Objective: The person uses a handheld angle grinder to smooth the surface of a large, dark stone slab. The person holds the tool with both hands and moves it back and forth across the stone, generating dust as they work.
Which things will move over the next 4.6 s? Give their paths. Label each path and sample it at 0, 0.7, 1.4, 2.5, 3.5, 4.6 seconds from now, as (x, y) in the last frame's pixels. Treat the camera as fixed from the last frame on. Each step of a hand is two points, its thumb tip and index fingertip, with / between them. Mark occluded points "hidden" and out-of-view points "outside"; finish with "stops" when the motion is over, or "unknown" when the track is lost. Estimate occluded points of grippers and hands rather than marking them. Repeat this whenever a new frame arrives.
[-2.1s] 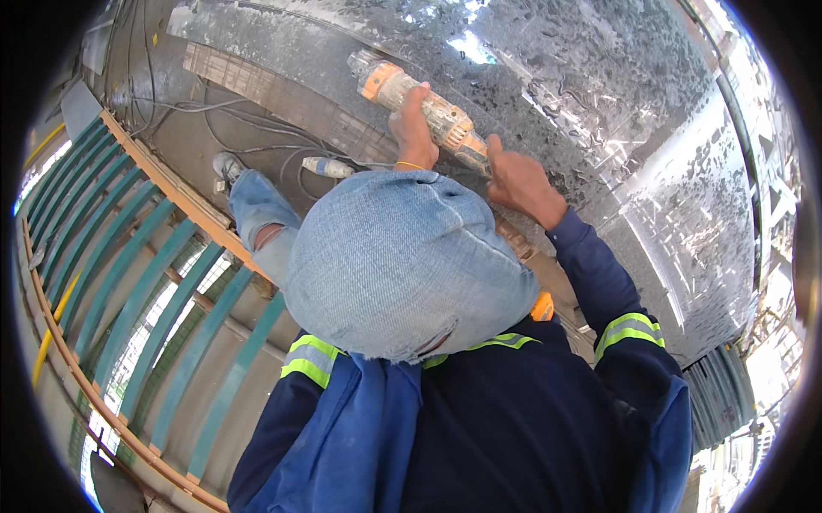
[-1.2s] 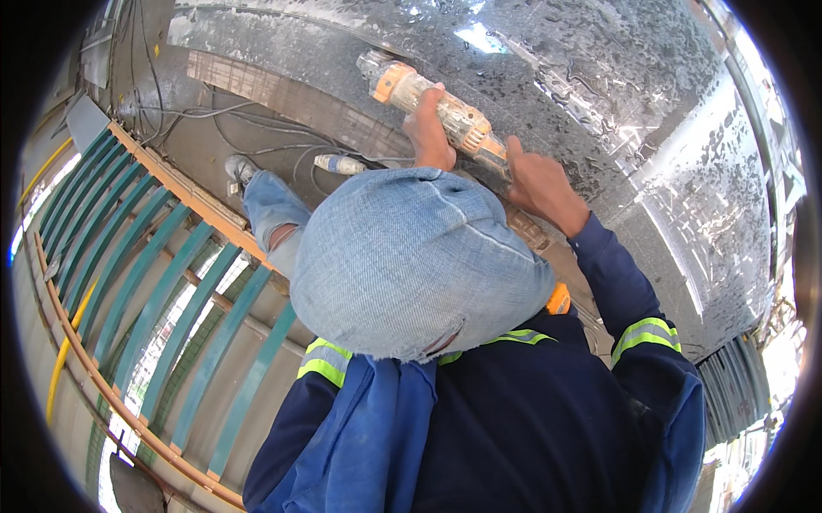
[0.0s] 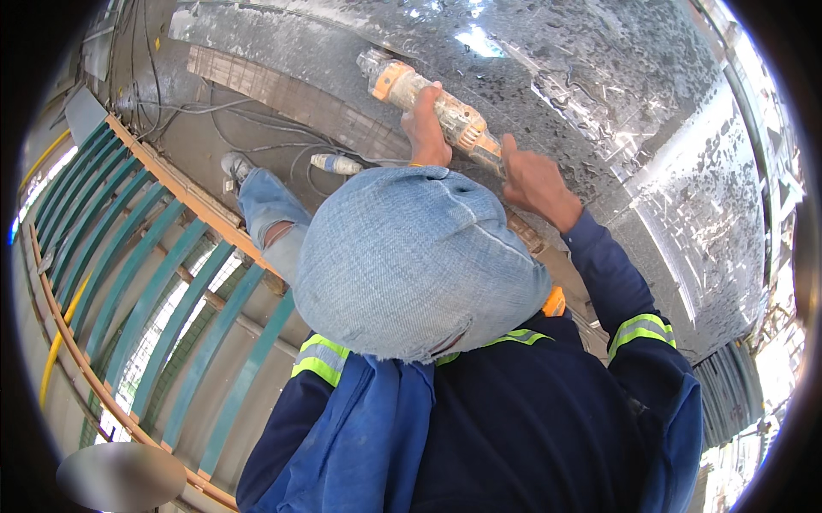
orange and white angle grinder: (435, 106) (435, 107) (437, 110) (351, 80) (195, 246) (252, 379)
left hand: (434, 86)/(434, 89) (435, 87)/(434, 88) (437, 90)/(434, 93) (336, 63)/(348, 64) (167, 232)/(179, 219) (212, 372)/(214, 349)
right hand: (514, 176)/(514, 153) (514, 176)/(513, 154) (516, 181)/(515, 158) (441, 130)/(439, 106) (508, 402)/(552, 379) (489, 499)/(491, 486)

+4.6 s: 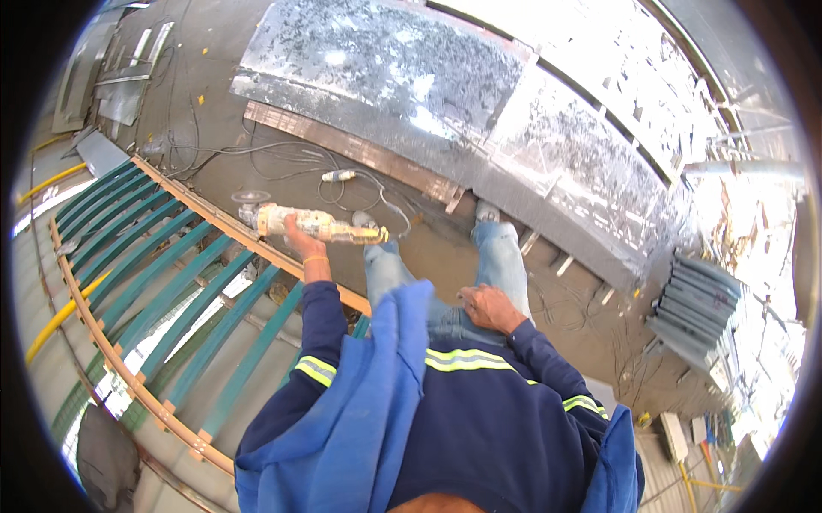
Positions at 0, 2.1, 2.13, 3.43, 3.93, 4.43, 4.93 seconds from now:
orange and white angle grinder: (308, 224) (398, 159) (397, 158) (386, 130) stops
left hand: (291, 210)/(291, 208) (389, 150)/(390, 149) (388, 148)/(390, 147) (386, 122)/(383, 123) stops
right hand: (464, 305)/(460, 293) (458, 143)/(460, 140) (452, 145)/(455, 143) (415, 150)/(416, 140) stops

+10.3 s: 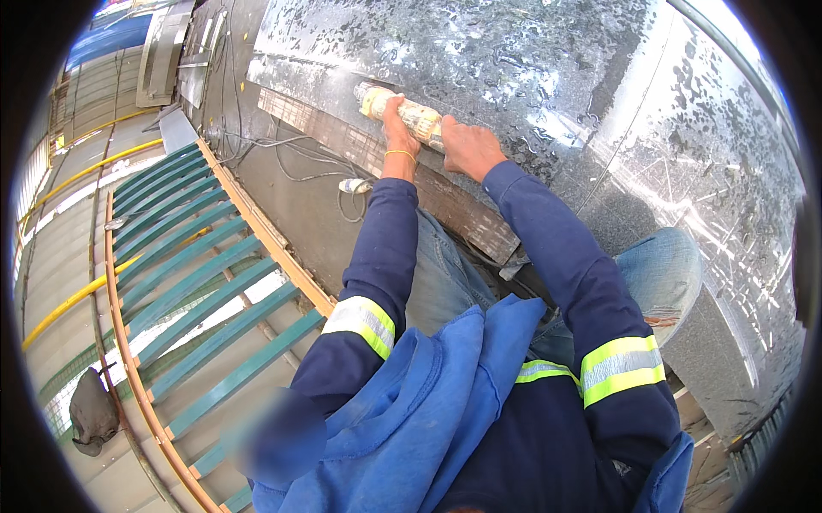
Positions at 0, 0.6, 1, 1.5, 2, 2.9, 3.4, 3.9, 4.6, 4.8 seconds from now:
right hand: (454, 157)/(456, 134) (451, 157)/(454, 134) (459, 164)/(461, 139) (460, 166)/(463, 141) (459, 163)/(462, 139) (461, 166)/(465, 141) (460, 164)/(463, 140) (458, 164)/(462, 140) (467, 169)/(470, 145) (470, 167)/(472, 143)

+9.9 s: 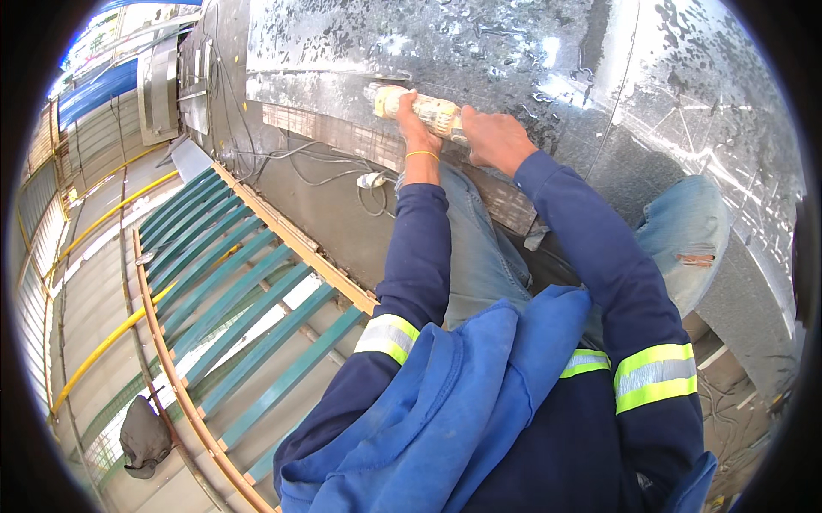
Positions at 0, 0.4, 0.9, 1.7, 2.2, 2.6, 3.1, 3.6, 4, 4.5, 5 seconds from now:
right hand: (481, 151)/(478, 126) (473, 139)/(471, 117) (476, 142)/(475, 119) (475, 142)/(474, 118) (479, 143)/(477, 118) (486, 151)/(485, 122) (486, 141)/(481, 120) (483, 138)/(479, 117) (494, 151)/(492, 123) stops

